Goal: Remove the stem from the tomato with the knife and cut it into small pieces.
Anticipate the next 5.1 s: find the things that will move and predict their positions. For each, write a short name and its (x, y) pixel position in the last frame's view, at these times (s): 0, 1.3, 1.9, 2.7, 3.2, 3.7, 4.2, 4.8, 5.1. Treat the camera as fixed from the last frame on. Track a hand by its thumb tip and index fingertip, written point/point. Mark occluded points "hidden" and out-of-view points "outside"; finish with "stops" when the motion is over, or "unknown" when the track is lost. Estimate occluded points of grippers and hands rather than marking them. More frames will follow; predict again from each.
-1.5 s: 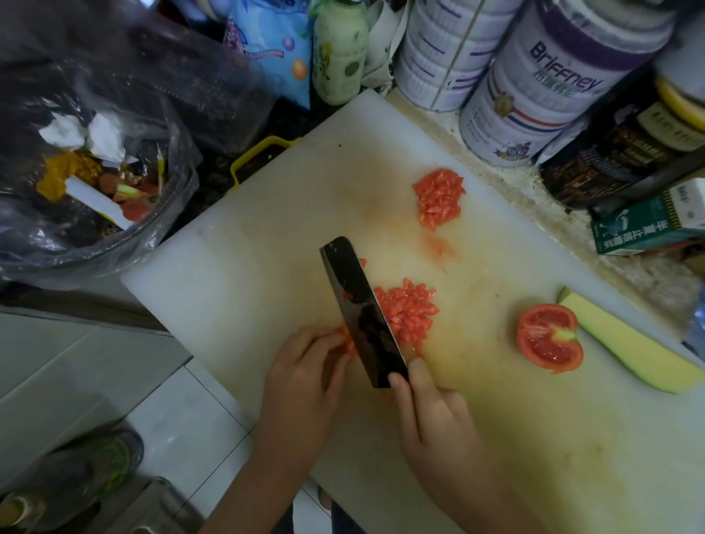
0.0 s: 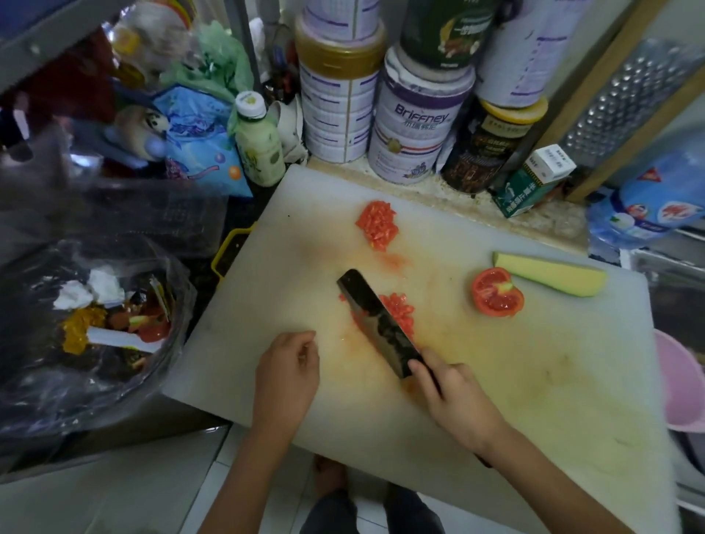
black cleaver knife: (388, 334) (418, 340) (414, 226) (427, 243) (387, 294) (384, 317) (407, 266) (410, 255) (431, 226)
batch of diced tomato: (397, 314) (406, 311) (389, 206) (380, 227) (380, 227) (380, 227) (380, 227) (378, 231) (372, 229)
left hand: (310, 345)/(314, 332) (411, 307)/(413, 291) (398, 198)/(390, 192) (329, 213)/(329, 208) (303, 304)/(304, 288) (308, 322)/(306, 305) (329, 305)/(320, 293) (335, 304)/(324, 293) (341, 305)/(334, 286)
right hand: (410, 364)/(412, 371) (419, 360)/(403, 384) (418, 237)/(409, 253) (457, 269)/(452, 286) (421, 302)/(417, 308) (427, 321)/(423, 322) (443, 253)/(449, 260) (445, 238)/(451, 245) (467, 231)/(473, 242)

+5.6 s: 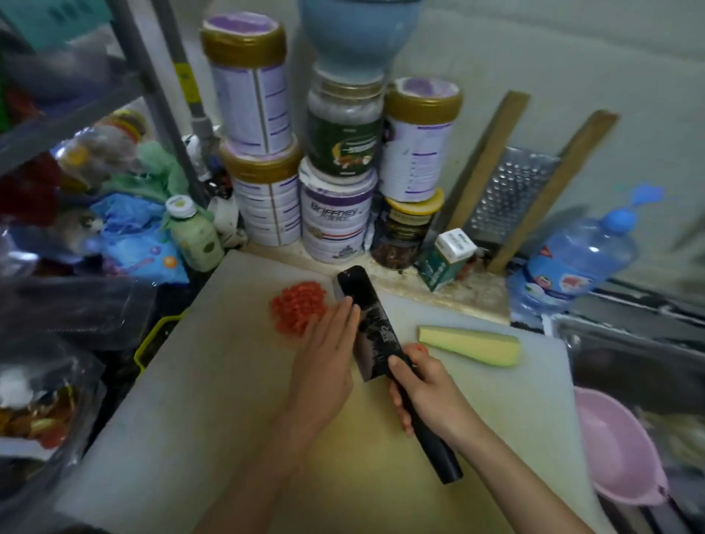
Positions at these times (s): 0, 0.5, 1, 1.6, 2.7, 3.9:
black cleaver knife: (377, 339) (479, 387) (517, 391) (432, 405) (334, 423) (340, 420)
cut tomato piece: (417, 369) (417, 369) (423, 369) (344, 411) (294, 410) (290, 407)
small tomato stem piece: hidden hidden hidden (350, 417) (306, 416) (302, 413)
left hand: (337, 363)/(354, 308) (394, 382)/(375, 362) (440, 373)/(390, 344) (358, 434)/(331, 390) (300, 436)/(293, 387) (300, 432)/(291, 385)
right hand: (388, 357)/(389, 374) (495, 415)/(501, 437) (542, 423)/(552, 446) (457, 439)/(468, 459) (344, 477)/(348, 488) (352, 461)/(353, 476)

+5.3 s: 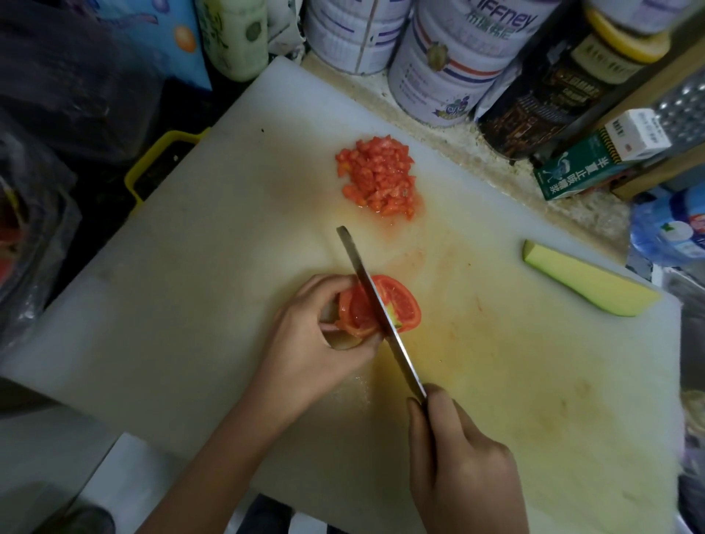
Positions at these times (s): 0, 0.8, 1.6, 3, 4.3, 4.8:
black cleaver knife: (390, 328) (436, 333) (420, 305) (414, 317) (449, 325) (475, 330)
cut tomato piece: (377, 307) (366, 307) (359, 306) hidden (381, 308) (381, 308)
small tomato stem piece: (392, 319) (384, 318) (377, 318) hidden (347, 346) (295, 348)
left hand: (381, 342)/(372, 287) (380, 336)/(365, 270) (372, 334)/(360, 271) (355, 343)/(371, 323) (354, 347)/(351, 342) (303, 359)/(292, 332)
right hand: (410, 402)/(409, 401) (473, 400)/(458, 422) (447, 354)/(425, 379) (447, 357)/(441, 393) (474, 395)/(486, 414) (517, 394)/(528, 430)

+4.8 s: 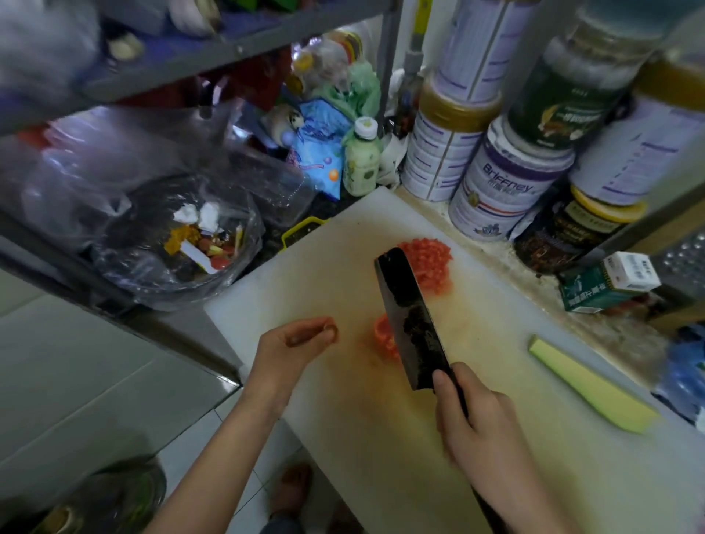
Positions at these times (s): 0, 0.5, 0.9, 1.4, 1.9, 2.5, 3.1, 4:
black cleaver knife: (415, 334) (250, 279) (209, 246) (302, 271) (460, 363) (466, 350) (423, 350) (406, 323)
cut tomato piece: (384, 336) (384, 336) (384, 336) (384, 336) (384, 336) (403, 339) (392, 338) (391, 339)
small tomato stem piece: (331, 329) (188, 263) (169, 232) hidden hidden hidden hidden hidden
left hand: (332, 336)/(332, 321) (185, 268)/(184, 259) (168, 238)/(167, 223) (246, 249)/(252, 235) (389, 362)/(393, 292) (405, 370)/(394, 315) (409, 363)/(396, 321) (399, 366)/(389, 328)
right hand: (432, 377)/(432, 399) (269, 306)/(270, 332) (225, 273)/(223, 297) (308, 305)/(301, 324) (463, 401)/(456, 408) (493, 389)/(474, 401) (437, 383)/(438, 400) (410, 360)/(412, 353)

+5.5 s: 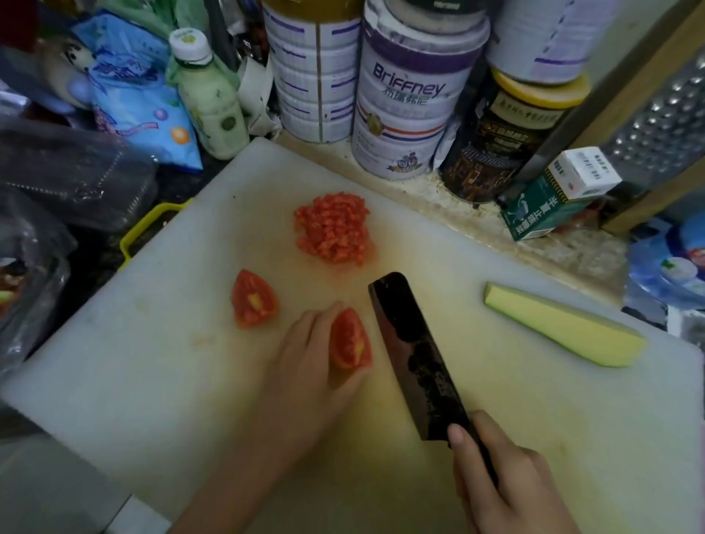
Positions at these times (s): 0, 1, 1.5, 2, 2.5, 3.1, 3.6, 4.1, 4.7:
black cleaver knife: (420, 370) (409, 411) (407, 414) (385, 410) (387, 400) (392, 390) (380, 394) (358, 368) (359, 371)
cut tomato piece: (349, 340) (354, 391) (350, 385) (348, 385) (349, 388) (348, 387) (342, 385) stops
left hand: (375, 368)/(347, 295) (376, 430)/(346, 348) (372, 415)/(342, 347) (375, 414)/(346, 348) (374, 420)/(351, 358) (343, 388)/(339, 348) (332, 387)/(330, 344) (332, 385)/(328, 345) (331, 388)/(333, 364)
right hand: (452, 426)/(452, 440) (457, 497)/(445, 483) (450, 468)/(451, 481) (412, 451)/(423, 479) (407, 460)/(419, 473) (420, 467)/(429, 481) (400, 464)/(409, 476) (377, 445)/(386, 457) (372, 432)/(380, 435)

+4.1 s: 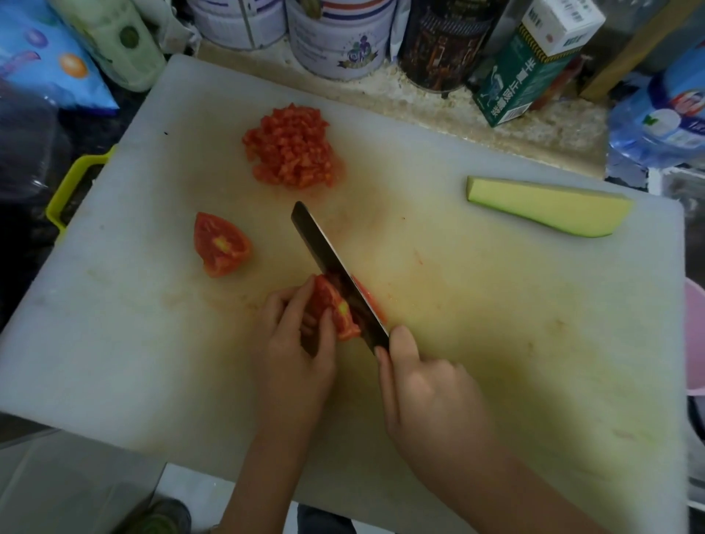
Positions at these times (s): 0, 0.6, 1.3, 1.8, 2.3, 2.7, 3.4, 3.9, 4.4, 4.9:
black cleaver knife: (348, 288) (351, 292) (353, 307) (359, 311) (341, 302) (336, 295) (340, 303) (353, 310) (357, 315) (360, 307)
cut tomato piece: (334, 308) (333, 314) (329, 315) (331, 315) (328, 312) (330, 309) (329, 308) (329, 308) (334, 322) (325, 316)
left hand: (326, 313)/(313, 274) (325, 316)/(322, 292) (322, 316)/(319, 290) (325, 315)/(322, 290) (321, 315)/(316, 290) (321, 314)/(315, 291) (320, 312)/(314, 284) (319, 312)/(316, 272) (321, 316)/(325, 309) (324, 321)/(319, 294)
right hand: (382, 356)/(393, 365) (375, 346)/(384, 348) (391, 382)/(408, 390) (388, 381)/(404, 385) (373, 374)/(386, 372) (368, 353)/(386, 369) (363, 363)/(378, 368) (379, 359)/(383, 371) (384, 375)/(393, 376) (389, 369)/(405, 380)

